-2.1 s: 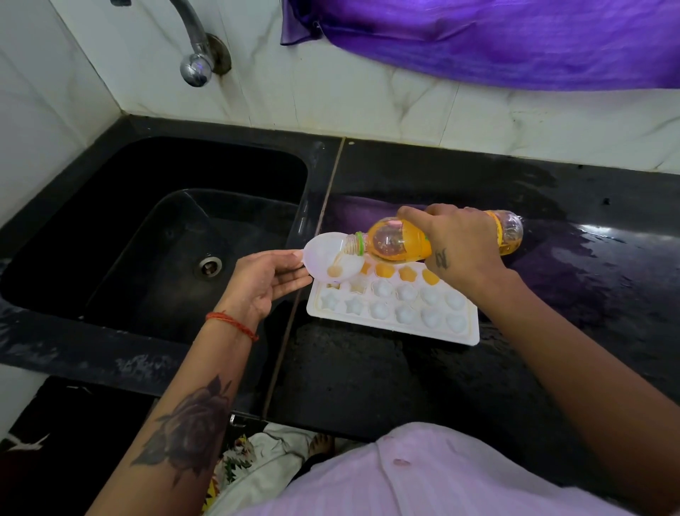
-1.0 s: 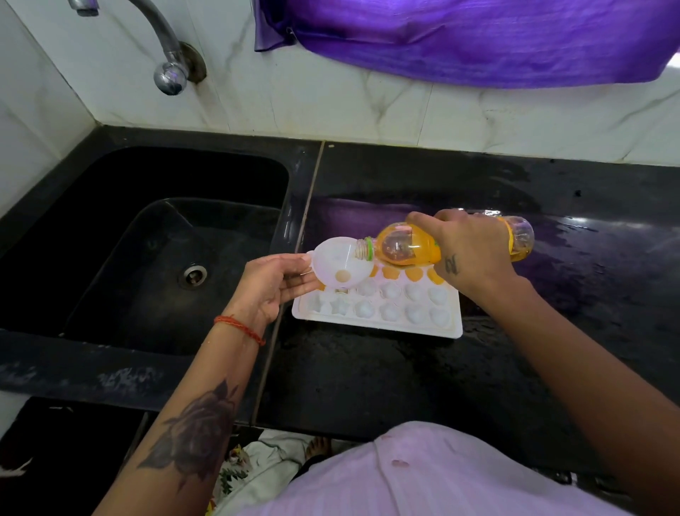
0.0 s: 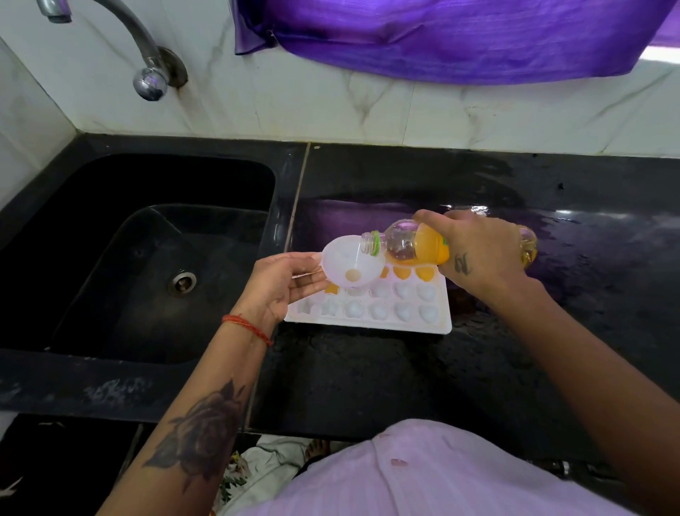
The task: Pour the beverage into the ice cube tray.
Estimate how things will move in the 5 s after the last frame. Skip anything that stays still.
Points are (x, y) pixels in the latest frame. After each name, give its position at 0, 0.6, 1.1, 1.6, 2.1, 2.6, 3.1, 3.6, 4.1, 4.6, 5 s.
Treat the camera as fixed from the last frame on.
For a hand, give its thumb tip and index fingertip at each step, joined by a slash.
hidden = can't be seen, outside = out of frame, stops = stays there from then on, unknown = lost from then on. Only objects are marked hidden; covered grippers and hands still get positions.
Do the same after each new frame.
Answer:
clear plastic bottle of orange drink: (449, 244) (458, 246) (469, 247) (497, 259) (495, 257) (516, 258) (525, 262) (519, 261) (552, 270) (556, 271) (548, 267)
small white plastic funnel: (352, 262) (356, 266) (369, 256) (385, 264) (385, 262) (406, 262) (410, 266) (411, 263) (436, 266) stops
left hand: (317, 267)/(323, 261) (321, 270)/(326, 265) (334, 258)/(338, 255) (351, 264)/(357, 260) (351, 264)/(356, 260) (372, 262)/(377, 258) (376, 264)/(381, 260) (375, 260)/(380, 256) (401, 262)/(407, 259) stops
right hand: (433, 252)/(417, 209) (440, 250)/(423, 215) (451, 257)/(438, 210) (490, 263)/(462, 222) (488, 262)/(462, 220) (500, 262)/(484, 218) (514, 265)/(491, 224) (504, 267)/(491, 222) (541, 272)/(522, 230) (541, 277)/(523, 232) (527, 273)/(516, 226)

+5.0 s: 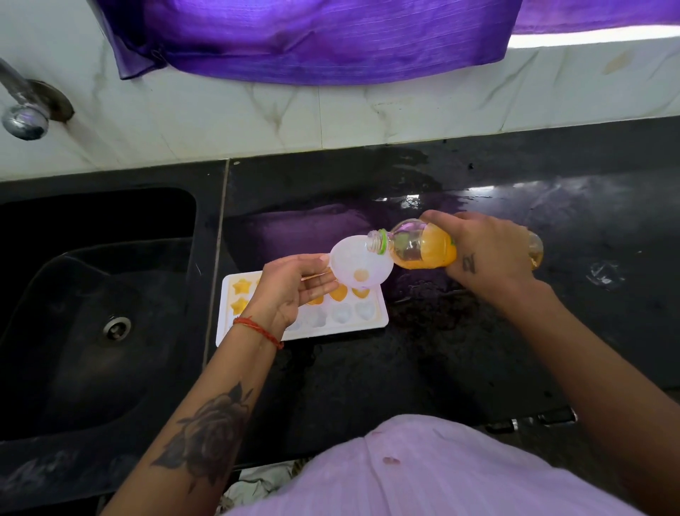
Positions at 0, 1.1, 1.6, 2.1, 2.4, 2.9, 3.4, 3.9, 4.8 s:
clear plastic bottle of orange drink: (457, 245) (301, 253) (314, 254) (318, 253) (320, 252) (318, 253) (339, 255) (350, 255) (376, 256)
small white plastic funnel: (360, 262) (218, 305) (226, 308) (226, 308) (227, 308) (225, 306) (244, 300) (251, 302) (277, 294)
left hand: (327, 265)/(330, 262) (177, 321)/(182, 315) (188, 323)/(193, 315) (187, 324)/(193, 316) (188, 324)/(192, 316) (186, 322)/(190, 314) (206, 314)/(209, 307) (214, 314)/(218, 308) (241, 303)/(240, 298)
right hand: (441, 254)/(423, 212) (296, 270)/(257, 230) (315, 253)/(273, 234) (313, 252)/(272, 231) (311, 252)/(272, 230) (315, 254)/(276, 231) (337, 263)/(296, 228) (347, 251)/(307, 230) (367, 259)/(336, 228)

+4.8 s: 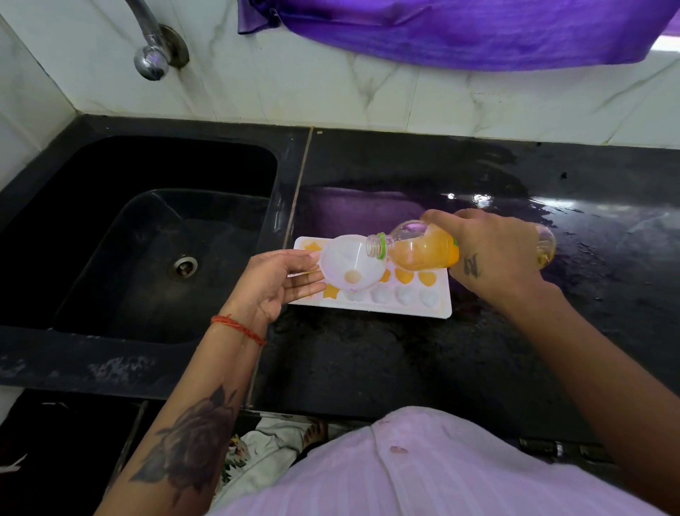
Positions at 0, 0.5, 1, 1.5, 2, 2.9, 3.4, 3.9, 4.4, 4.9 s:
clear plastic bottle of orange drink: (460, 246) (465, 248) (467, 248) (500, 257) (499, 255) (530, 267) (531, 264) (546, 270) (573, 280) (564, 277)
small white plastic funnel: (352, 263) (362, 264) (366, 258) (399, 264) (400, 266) (435, 269) (439, 270) (462, 268) (485, 274) (483, 272)
left hand: (318, 263)/(317, 259) (324, 265)/(323, 261) (328, 258)/(326, 255) (352, 262)/(352, 260) (351, 263)/(352, 260) (379, 263)/(380, 261) (381, 265)/(381, 262) (392, 260)/(397, 257) (411, 264)/(415, 262) (408, 264)/(412, 263)
right hand: (449, 247)/(425, 210) (464, 243)/(429, 211) (456, 252)/(432, 213) (494, 258)/(463, 220) (496, 256)/(462, 220) (520, 268)/(494, 229) (519, 266)/(494, 226) (523, 272)/(507, 231) (558, 282)/(534, 237) (548, 281)/(530, 234)

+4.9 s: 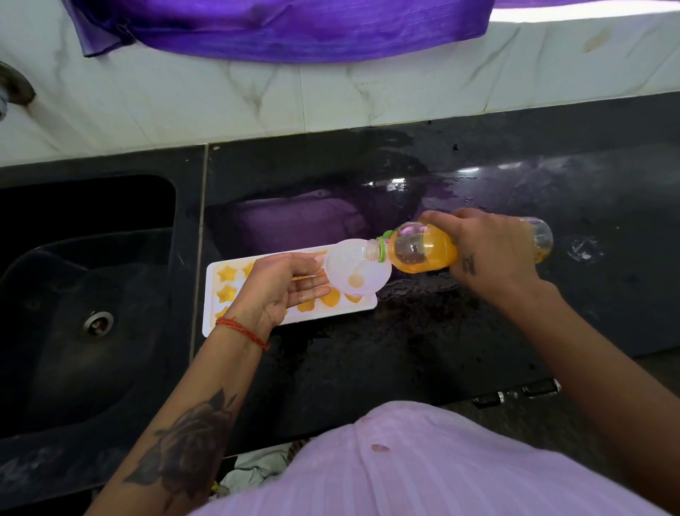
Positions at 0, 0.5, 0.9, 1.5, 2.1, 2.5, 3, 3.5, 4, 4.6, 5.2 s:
clear plastic bottle of orange drink: (460, 244) (409, 213) (341, 158) (331, 175) (332, 177) stops
small white plastic funnel: (357, 267) (342, 244) (277, 189) (251, 206) (241, 204) stops
green bottle cap: (388, 234) (388, 234) (388, 234) (388, 234) (384, 240) (372, 145) (320, 92) (324, 92) (320, 92) (332, 95) (323, 98)
left hand: (321, 266)/(325, 264) (303, 247)/(309, 242) (248, 206)/(253, 200) (230, 222)/(233, 217) (246, 194)/(233, 166) (334, 158)/(296, 108) (348, 152)/(322, 115) (348, 153)/(322, 115) (351, 151)/(328, 116) (352, 157)/(330, 115) (348, 155)/(318, 116)
right hand: (448, 251)/(423, 210) (401, 243)/(394, 173) (321, 186)/(338, 126) (311, 196)/(336, 149) (381, 256)/(372, 230) (371, 166)/(367, 139) (330, 98)/(305, 92) (325, 118)/(330, 88) (305, 104)/(332, 102) (318, 110)/(329, 89) (318, 106)/(308, 85)

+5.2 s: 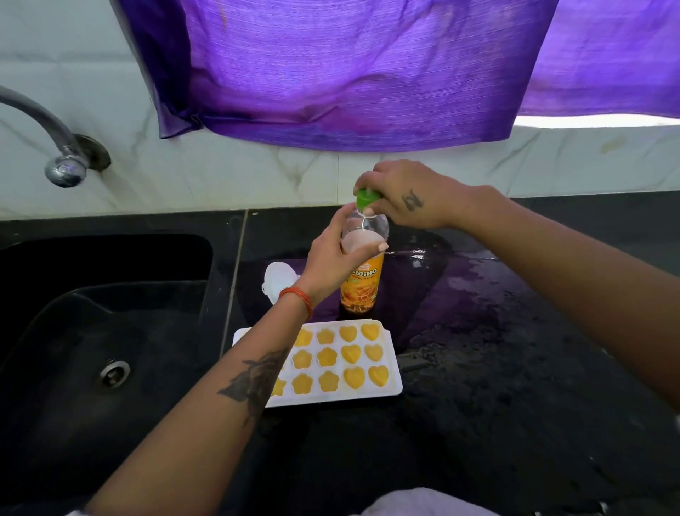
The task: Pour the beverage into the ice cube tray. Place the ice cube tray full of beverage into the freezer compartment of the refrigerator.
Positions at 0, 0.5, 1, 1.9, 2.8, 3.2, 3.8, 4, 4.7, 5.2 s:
clear plastic bottle of orange drink: (363, 262) (364, 261) (363, 260) (360, 244) (350, 179) (350, 178) (350, 178) (350, 178) (350, 178) hidden
small white plastic funnel: (278, 280) (278, 280) (278, 280) (278, 280) (281, 281) (281, 227) (293, 222) (293, 224) (293, 224) hidden
green bottle cap: (368, 198) (366, 197) (365, 194) (361, 181) (353, 130) (353, 127) (353, 127) (353, 127) (353, 127) hidden
left hand: (384, 243)/(357, 204) (387, 243)/(361, 206) (384, 243)/(356, 201) (346, 272)/(342, 244) (308, 273)/(308, 264) (294, 212)/(291, 201) (287, 207)/(286, 200) (295, 213)/(281, 193) (182, 407)/(153, 385) outside
right hand: (361, 201)/(352, 180) (357, 199)/(362, 182) (360, 197)/(370, 189) (343, 272)/(366, 244) (343, 212)/(363, 199) (366, 303)/(362, 289) (378, 323)/(367, 319) (378, 321)/(369, 319) (246, 343)/(238, 319) outside

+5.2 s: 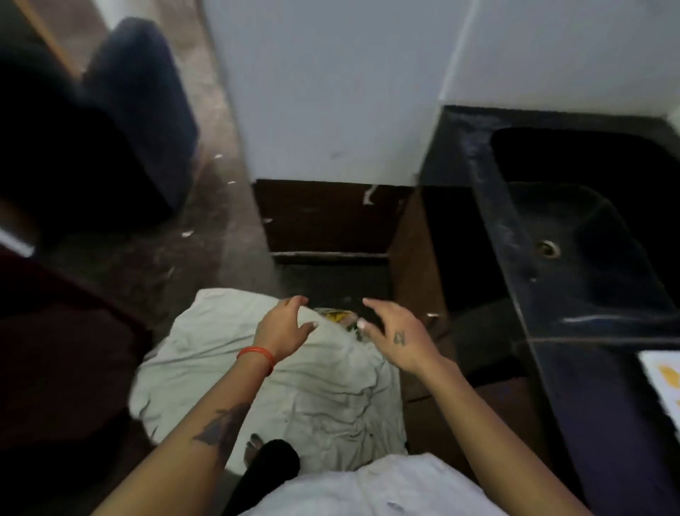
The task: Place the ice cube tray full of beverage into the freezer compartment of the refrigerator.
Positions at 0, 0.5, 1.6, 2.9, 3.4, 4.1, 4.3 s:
maroon refrigerator door: (58, 356) (58, 356) outside outside outside outside outside
left hand: (316, 320)/(305, 297) (33, 443)/(18, 430) outside (49, 367)/(10, 377) (84, 269)/(50, 259) (103, 219)/(66, 173) (109, 208)/(69, 162)
right hand: (360, 320)/(363, 296) (121, 405)/(126, 377) outside (76, 325)/(79, 285) (128, 228)/(161, 211) (127, 165)/(162, 132) (128, 147)/(158, 114)

